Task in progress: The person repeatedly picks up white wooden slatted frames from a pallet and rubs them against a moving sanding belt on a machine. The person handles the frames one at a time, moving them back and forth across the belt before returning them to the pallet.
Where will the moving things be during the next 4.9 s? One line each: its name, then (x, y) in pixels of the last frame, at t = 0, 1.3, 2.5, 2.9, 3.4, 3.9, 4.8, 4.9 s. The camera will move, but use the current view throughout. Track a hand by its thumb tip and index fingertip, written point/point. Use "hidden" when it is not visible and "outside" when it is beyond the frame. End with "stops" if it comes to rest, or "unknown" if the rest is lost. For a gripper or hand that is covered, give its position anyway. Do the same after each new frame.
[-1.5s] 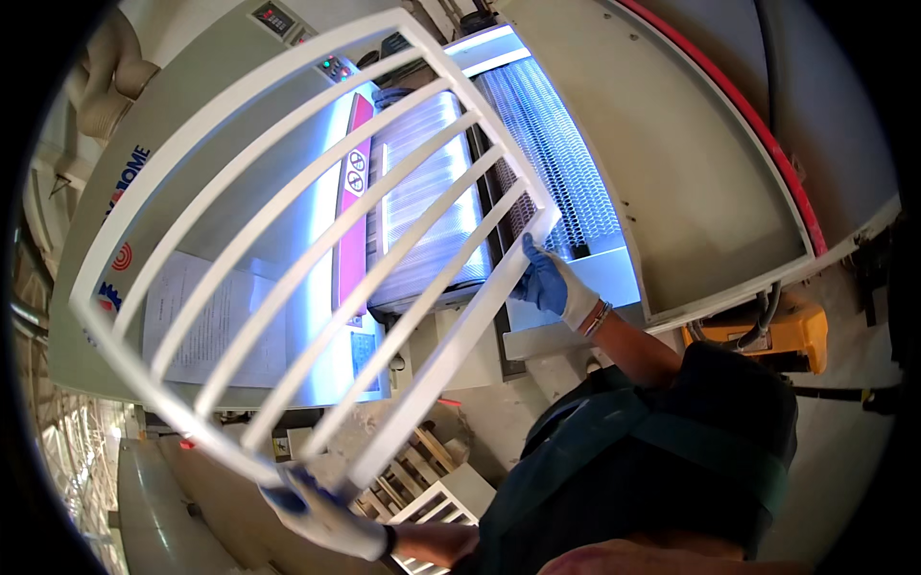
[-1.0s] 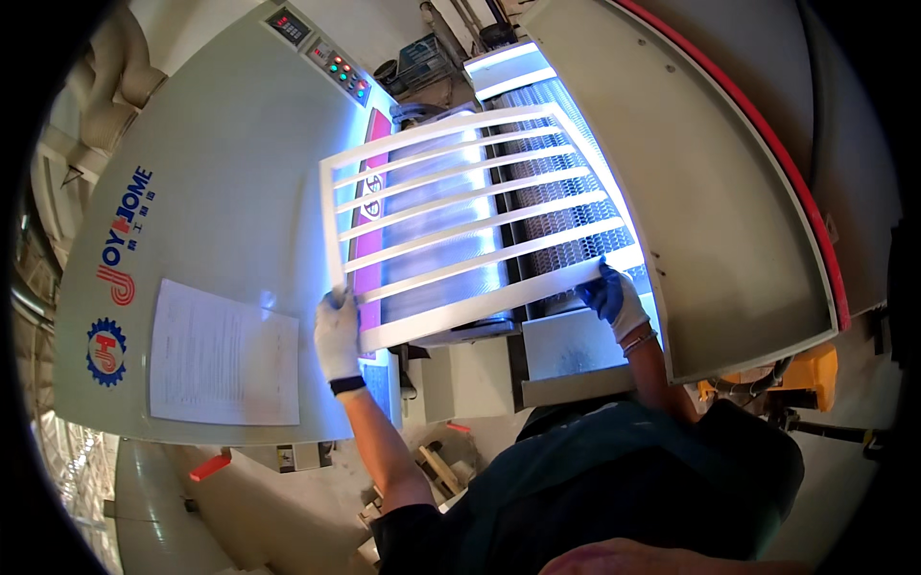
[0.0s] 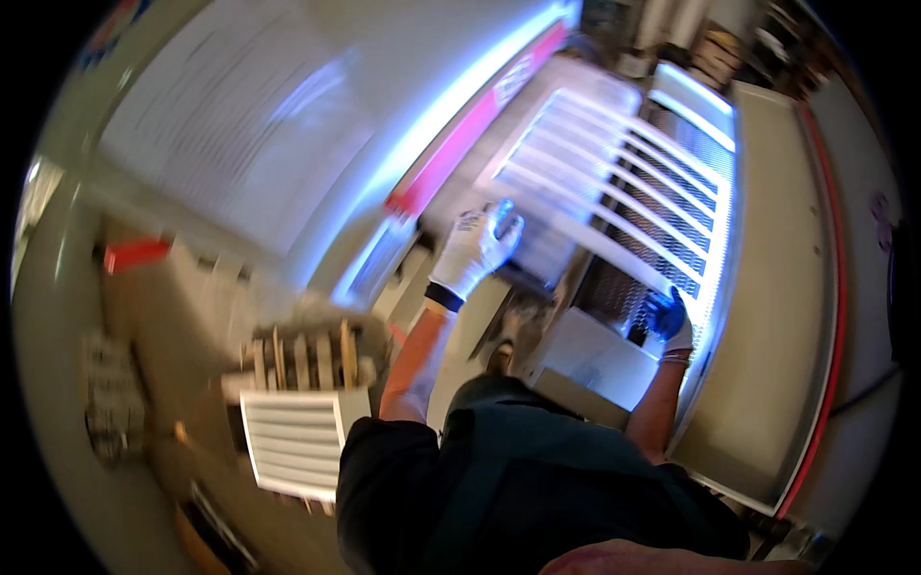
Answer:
white slatted wooden frame: (612, 187) hidden (514, 165) (514, 165) hidden hidden hidden hidden
white slatted wooden frame: (295, 443) (288, 438) (256, 391) (322, 209) (600, 191) (635, 202) (595, 187) (588, 191)
left hand: (514, 222)/(504, 205) (374, 470)/(367, 468) (297, 463)/(299, 451) (241, 476)/(241, 454) (385, 212)/(339, 169) (501, 168)/(488, 162) (480, 279)/(471, 253) (450, 345)/(439, 325)
right hand: (675, 284)/(651, 293) (389, 453)/(390, 461) (396, 483)/(356, 442) (567, 357)/(550, 339) (657, 325)/(643, 313) (675, 319)/(668, 313) (680, 277)/(660, 287) (670, 268)/(649, 269)

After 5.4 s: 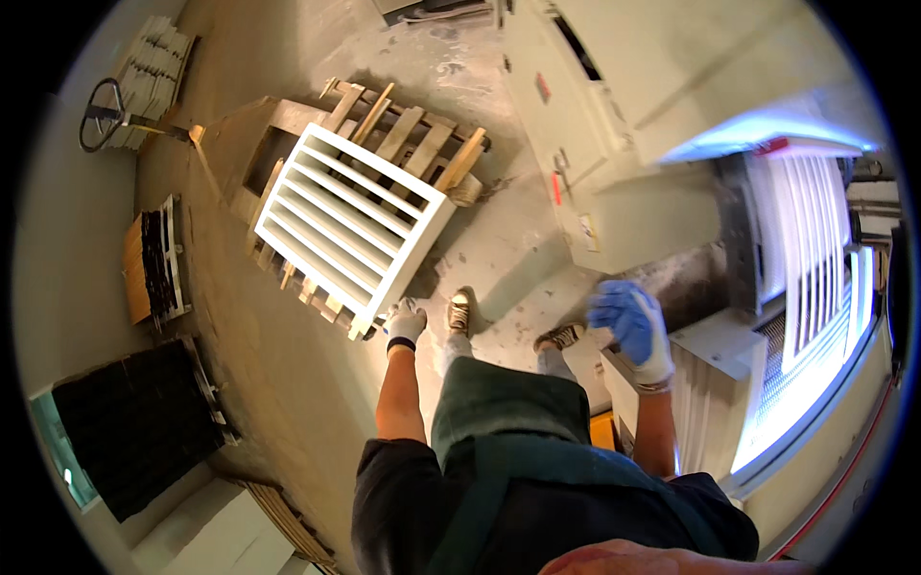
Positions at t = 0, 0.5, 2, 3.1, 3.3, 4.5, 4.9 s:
white slatted wooden frame: (350, 223) (348, 208) (770, 32) (835, 313) (835, 309) (822, 221) (822, 221)
left hand: (420, 308)/(408, 302) (410, 304)/(388, 296) (325, 203)/(354, 201) (809, 188)/(799, 174) (800, 196)/(790, 179) (419, 313)/(403, 304) (397, 297)/(376, 291)
right hand: (636, 291)/(610, 288) (433, 289)/(428, 299) (808, 443)/(822, 399) (771, 387)/(771, 376) (777, 385)/(776, 374) (609, 280)/(586, 282) (447, 283)/(439, 295)

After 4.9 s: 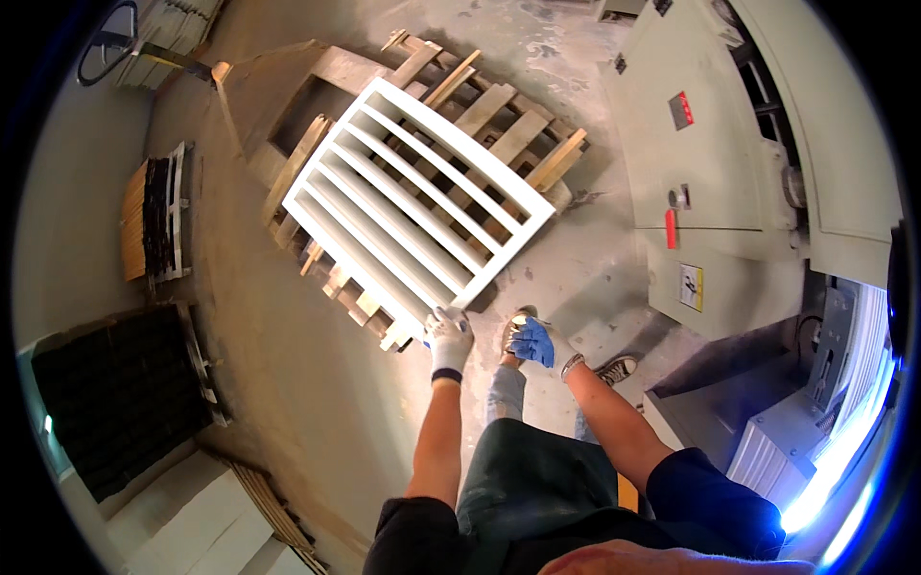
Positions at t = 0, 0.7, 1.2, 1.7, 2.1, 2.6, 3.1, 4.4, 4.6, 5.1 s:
white slatted wooden frame: (414, 204) (486, 276) (671, 290) hidden hidden hidden hidden hidden hidden hidden
white slatted wooden frame: hidden (408, 201) (408, 201) (408, 201) (408, 201) (408, 201) (408, 201) (408, 201) (413, 206) (462, 255)
left hand: (464, 321)/(436, 308) (356, 306)/(331, 295) (432, 329)/(437, 330) (695, 372)/(681, 345) unknown
right hand: (532, 315)/(516, 326) (630, 343)/(616, 361) (759, 491)/(766, 464) unknown

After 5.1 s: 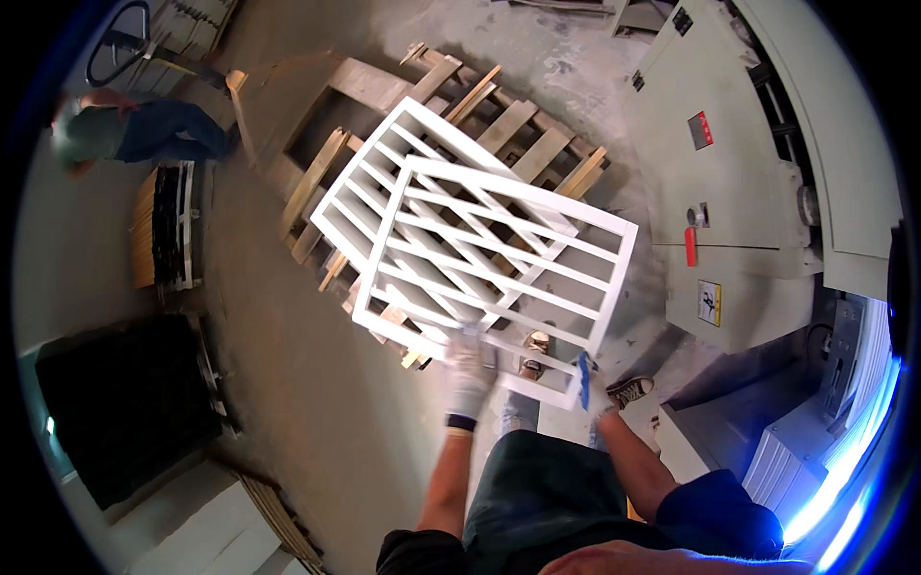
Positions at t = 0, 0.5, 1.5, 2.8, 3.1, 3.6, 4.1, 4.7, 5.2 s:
white slatted wooden frame: (492, 273) (606, 293) hidden (854, 394) (857, 390) (884, 366) stops
white slatted wooden frame: (424, 216) (424, 216) (424, 216) (424, 216) (424, 216) (424, 216) (442, 225) (511, 285) (599, 303)
left hand: (492, 349)/(474, 327) (427, 339)/(430, 341) unknown
right hand: (581, 356)/(575, 358) (725, 392)/(714, 388) (840, 504)/(848, 484) (812, 475)/(810, 463) (825, 466)/(819, 457) (852, 465)/(844, 452) (567, 337)/(554, 344) (601, 364)/(596, 364) (731, 414)/(723, 411)

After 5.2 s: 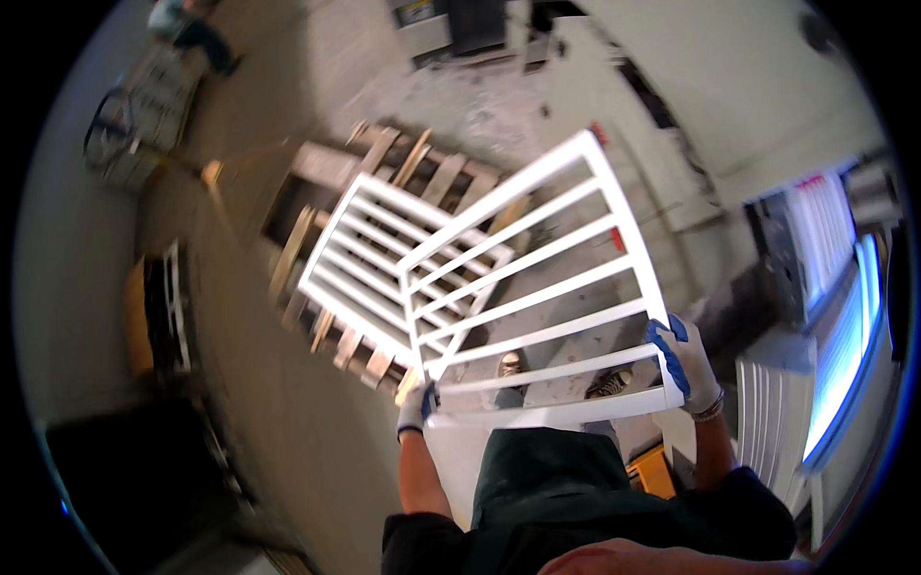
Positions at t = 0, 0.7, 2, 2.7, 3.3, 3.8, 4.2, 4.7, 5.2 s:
white slatted wooden frame: (532, 295) hidden (842, 287) (836, 266) (830, 227) stops
white slatted wooden frame: (396, 266) (396, 266) (396, 266) (396, 266) (396, 266) (415, 274) (466, 294) (541, 273) (661, 94)
left hand: (428, 377)/(433, 385) (551, 308)/(520, 264) (825, 208)/(812, 201) (783, 280)/(785, 260) (476, 368)/(455, 361) (491, 368)/(472, 363) (392, 347)/(364, 340) (449, 385)/(444, 388) (525, 308)/(534, 301)
right hand: (655, 330)/(651, 332) (850, 379)/(844, 338) (824, 371)/(820, 363) (845, 356)/(838, 343) (614, 319)/(599, 327) (494, 340)/(492, 349) (569, 332)/(564, 344) (670, 331)/(669, 323) (877, 393)/(882, 326)

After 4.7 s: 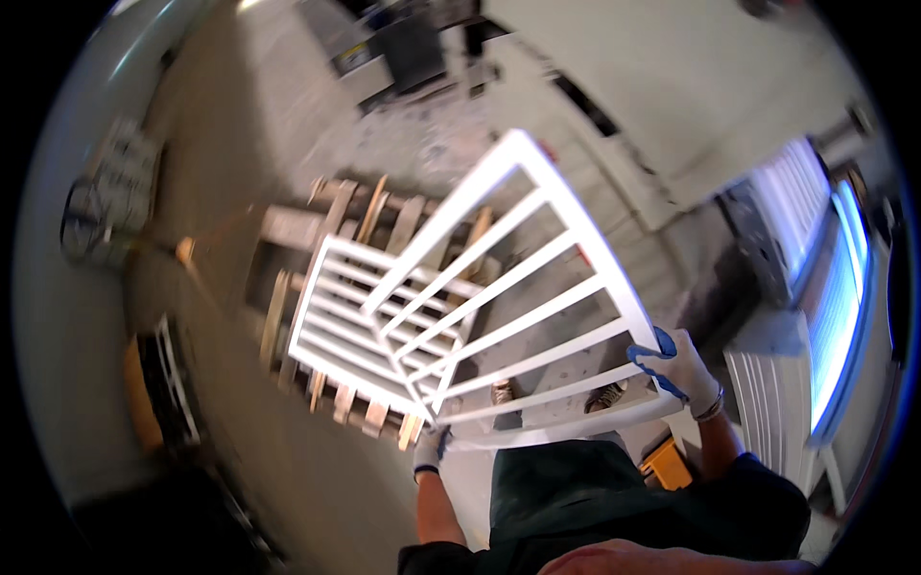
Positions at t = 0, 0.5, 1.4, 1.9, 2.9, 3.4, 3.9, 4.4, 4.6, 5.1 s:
white slatted wooden frame: (511, 309) (624, 121) (838, 250) (825, 254) (799, 203) stops
white slatted wooden frame: (377, 323) (377, 323) (377, 323) (377, 323) (377, 323) (387, 324) (426, 339) (508, 340) (524, 332) (598, 147)
left hand: (445, 425)/(442, 427) (494, 354)/(502, 345) (837, 187)/(825, 155) (789, 187)/(778, 176) (572, 402)/(559, 400) (448, 443)/(440, 442) (363, 397)/(335, 398) (425, 402)/(427, 407) (421, 402)/(425, 408) (476, 338)/(471, 317)
right hand: (636, 357)/(636, 348) (871, 375)/(868, 306) (827, 354)/(816, 347) (812, 344)/(809, 335) (769, 300)/(747, 298) (453, 362)/(458, 370) (508, 364)/(510, 367) (584, 340)/(580, 341) (652, 371)/(653, 348) (856, 405)/(860, 365)

